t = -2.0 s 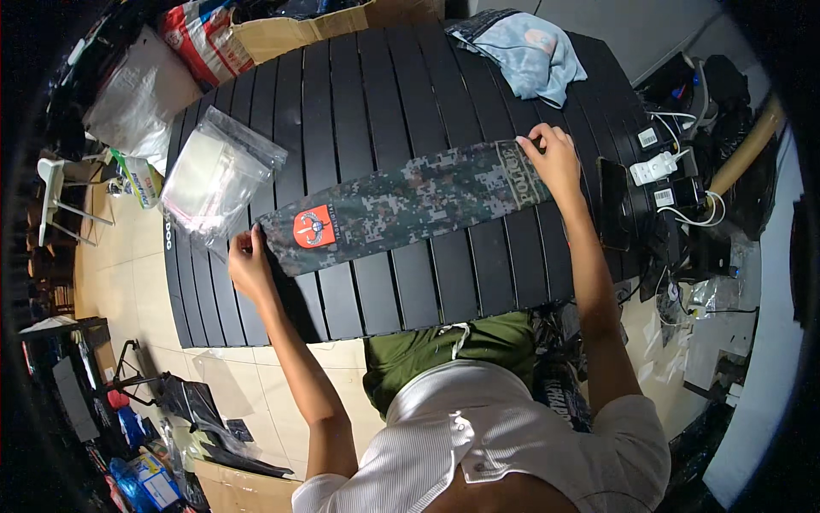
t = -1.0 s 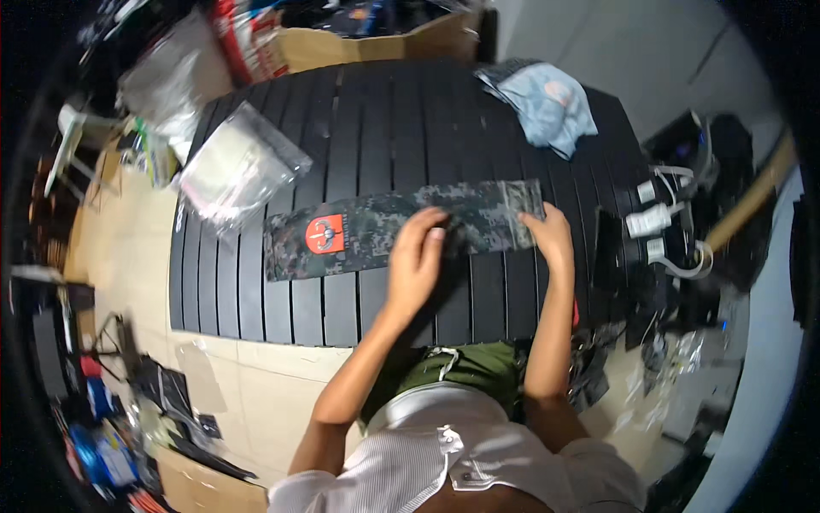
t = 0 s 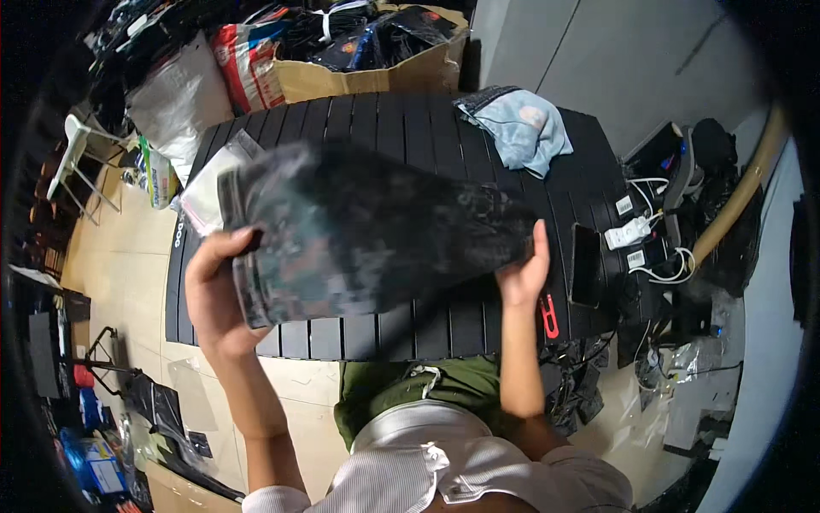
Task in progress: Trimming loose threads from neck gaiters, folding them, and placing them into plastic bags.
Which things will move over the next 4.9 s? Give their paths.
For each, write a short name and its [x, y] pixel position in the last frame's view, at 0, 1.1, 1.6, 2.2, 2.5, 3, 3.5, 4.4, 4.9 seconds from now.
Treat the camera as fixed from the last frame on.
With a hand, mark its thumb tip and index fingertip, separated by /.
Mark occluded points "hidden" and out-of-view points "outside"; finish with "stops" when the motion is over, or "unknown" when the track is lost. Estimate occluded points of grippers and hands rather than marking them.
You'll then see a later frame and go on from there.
camouflage fabric sleeve: [365, 233] [402, 253] [406, 256] [399, 255] [397, 261] [406, 258] [362, 265] [350, 272] [342, 270]
left hand: [246, 262]/[261, 226] [276, 268]/[268, 267] [271, 266]/[270, 275] [267, 265]/[259, 263] [306, 276]/[291, 249] [312, 254]/[314, 234] [424, 238]/[428, 245] [286, 273]/[290, 270] [375, 302]/[357, 285]
right hand: [541, 224]/[514, 203] [520, 211]/[530, 215] [532, 213]/[539, 229] [526, 203]/[538, 198] [491, 232]/[496, 202] [520, 224]/[538, 226] [427, 277]/[429, 258] [459, 302]/[456, 285] [392, 251]/[383, 245]

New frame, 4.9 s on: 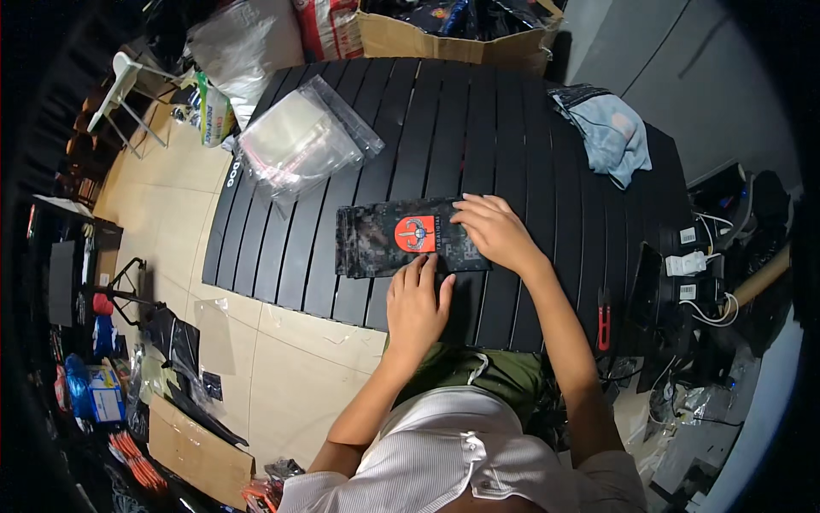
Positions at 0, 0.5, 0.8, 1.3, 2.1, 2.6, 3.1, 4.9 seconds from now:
camouflage fabric sleeve: [413, 237] [485, 271] [485, 290] [487, 269] [507, 234] [504, 236] [504, 232] [538, 251]
left hand: [447, 279]/[431, 258] [456, 356]/[472, 334] [451, 345]/[460, 331] [468, 235]/[466, 218] [475, 271]/[492, 252] [471, 272]/[473, 261] [468, 264]/[466, 255] [324, 191]/[317, 178]
right hand: [472, 229]/[464, 221] [494, 371]/[503, 347] [514, 350]/[514, 339] [518, 243]/[526, 223] [525, 282]/[529, 253] [518, 282]/[519, 274] [522, 276]/[523, 269] [521, 282]/[513, 271]

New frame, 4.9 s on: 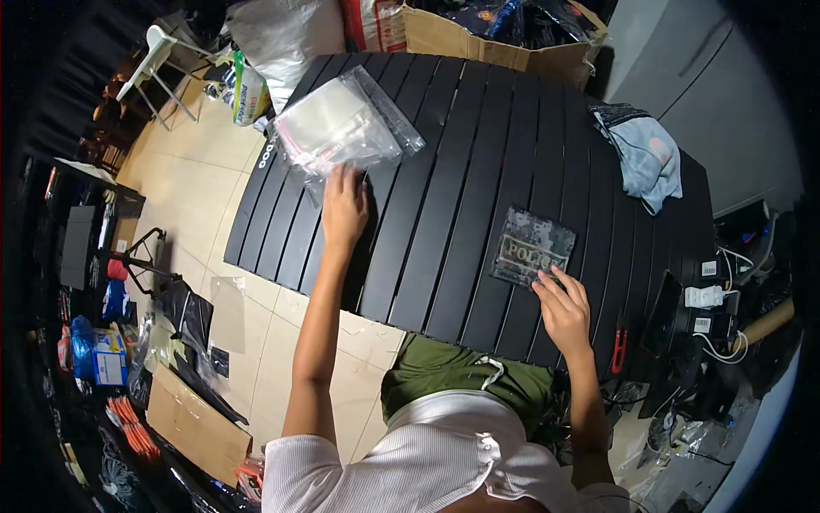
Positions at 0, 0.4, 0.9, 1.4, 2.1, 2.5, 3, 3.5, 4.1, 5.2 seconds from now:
clear plastic bag: hidden [326, 132] [419, 209] [506, 259] [486, 278] [500, 273] [512, 279] [521, 252] [525, 226] [488, 245]
left hand: [359, 183]/[353, 168] [338, 168]/[339, 152] [404, 213]/[401, 181] [508, 281]/[490, 211] [495, 274]/[469, 202] [502, 273]/[488, 218] [505, 270]/[500, 223] [476, 253]/[471, 246] [485, 275]/[497, 276] [459, 303]/[470, 298]
right hand: [546, 297]/[539, 285] [547, 297]/[540, 288] [575, 310]/[575, 298] [518, 290]/[554, 252] [513, 300]/[537, 256] [495, 312]/[529, 256] [542, 286]/[522, 264] [496, 282]/[510, 251] [481, 275]/[487, 239] [452, 283]/[475, 232]

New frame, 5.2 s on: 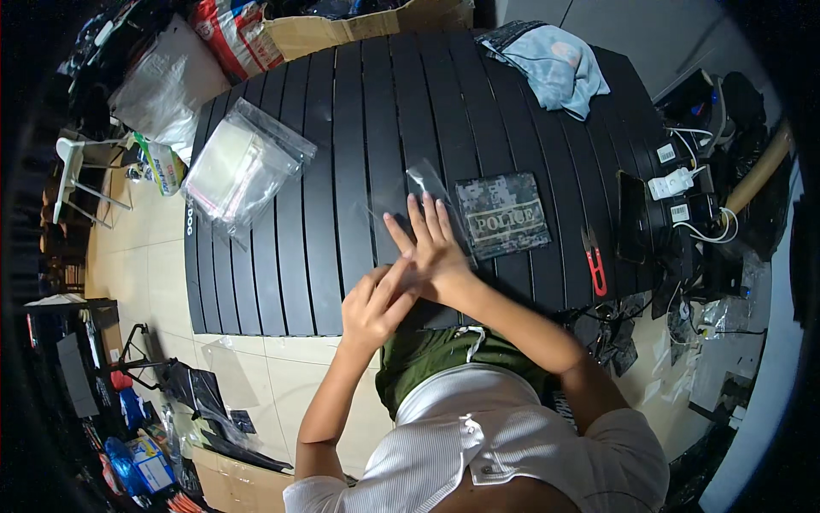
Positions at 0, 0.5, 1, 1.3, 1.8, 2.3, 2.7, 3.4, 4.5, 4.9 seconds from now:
camouflage fabric sleeve: [502, 215] [508, 210] [509, 226] [507, 224] [515, 239] [512, 227] [504, 215] [481, 220] [457, 234] [453, 240]
clear plastic bag: [413, 221] [416, 163] [454, 160] [454, 160] [455, 165] [482, 179] [463, 184] [476, 218] [459, 235] [454, 245]
left hand: [404, 290]/[411, 281] [408, 205]/[409, 187] [476, 214]/[460, 182] [479, 216]/[462, 184] [444, 209]/[460, 180] [447, 230]/[483, 189] [463, 251]/[499, 200] [505, 307]/[557, 269] [434, 245]/[437, 222] [427, 254]/[439, 235]
right hand: [395, 270]/[395, 213] [465, 258]/[470, 230] [547, 230]/[553, 220] [515, 215]/[535, 212] [539, 235]/[523, 229] [529, 213]/[502, 207] [524, 215]/[501, 195] [509, 236]/[483, 230] [476, 264]/[468, 232] [514, 287]/[492, 255]

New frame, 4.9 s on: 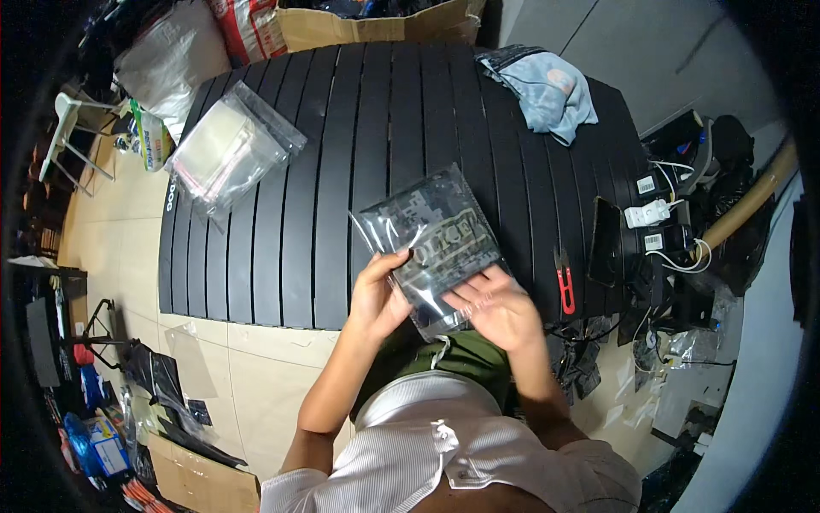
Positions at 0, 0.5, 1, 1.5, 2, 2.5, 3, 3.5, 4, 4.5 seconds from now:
camouflage fabric sleeve: [433, 239] [442, 262] [450, 293] [450, 286] [445, 292] [447, 290] [453, 274] stops
clear plastic bag: [430, 248] [440, 270] [452, 283] [450, 276] [445, 285] [447, 283] [454, 269] [451, 261] stops
left hand: [403, 254]/[417, 237] [399, 268]/[427, 258] [404, 288]/[410, 229] [404, 240]/[406, 230] [409, 244]/[415, 235] [410, 245]/[415, 237] [402, 235]/[408, 231] [396, 217]/[409, 220] [404, 222]/[411, 216] [410, 234]/[406, 210]
right hand: [486, 294]/[467, 262] [500, 300]/[507, 292] [486, 270]/[484, 256] [476, 228]/[476, 220] [425, 237]/[426, 232] [426, 237]/[427, 231] [556, 181]/[550, 178] [368, 386]/[357, 378] [362, 384]/[336, 386] [484, 213]/[485, 204]

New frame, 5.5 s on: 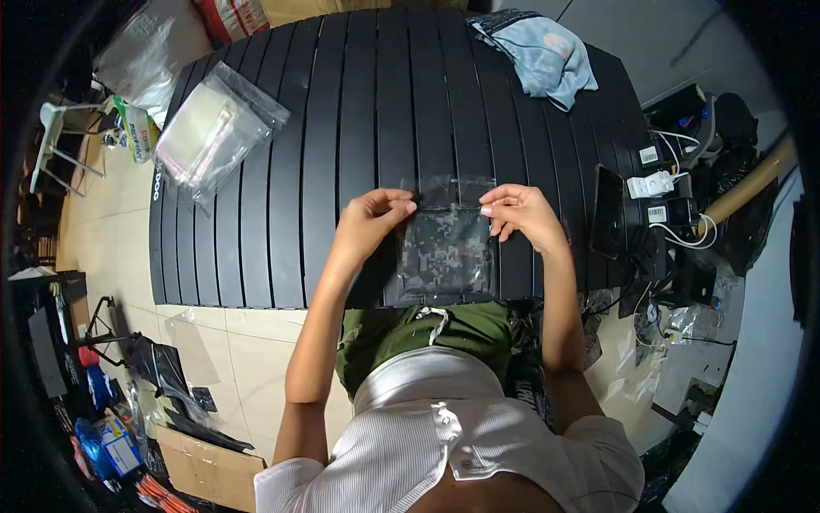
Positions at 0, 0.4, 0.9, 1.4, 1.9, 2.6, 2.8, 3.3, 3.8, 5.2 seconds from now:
camouflage fabric sleeve: [446, 251] [447, 247] [449, 236] [450, 234] [453, 231] [456, 231] [454, 230] [454, 232] [459, 234] [438, 224]
clear plastic bag: [447, 241] [448, 236] [449, 229] [450, 230] [453, 229] [456, 229] [454, 229] [454, 232] [459, 234] [438, 224]
left hand: [409, 204]/[411, 198] [397, 185]/[402, 189] [389, 183]/[395, 186] [391, 185]/[394, 185] [390, 199]/[387, 193] [406, 171]/[409, 172] [405, 181]/[408, 178] [399, 198]/[403, 195] [403, 211]/[408, 208] [385, 250]/[398, 218]
right hand: [487, 208]/[483, 203] [486, 187]/[481, 187] [490, 179]/[486, 177] [492, 182]/[488, 177] [501, 195]/[496, 189] [501, 194]/[497, 189] [502, 194]/[499, 189] [505, 200]/[501, 195] [507, 206]/[503, 202] [448, 241]/[444, 196]

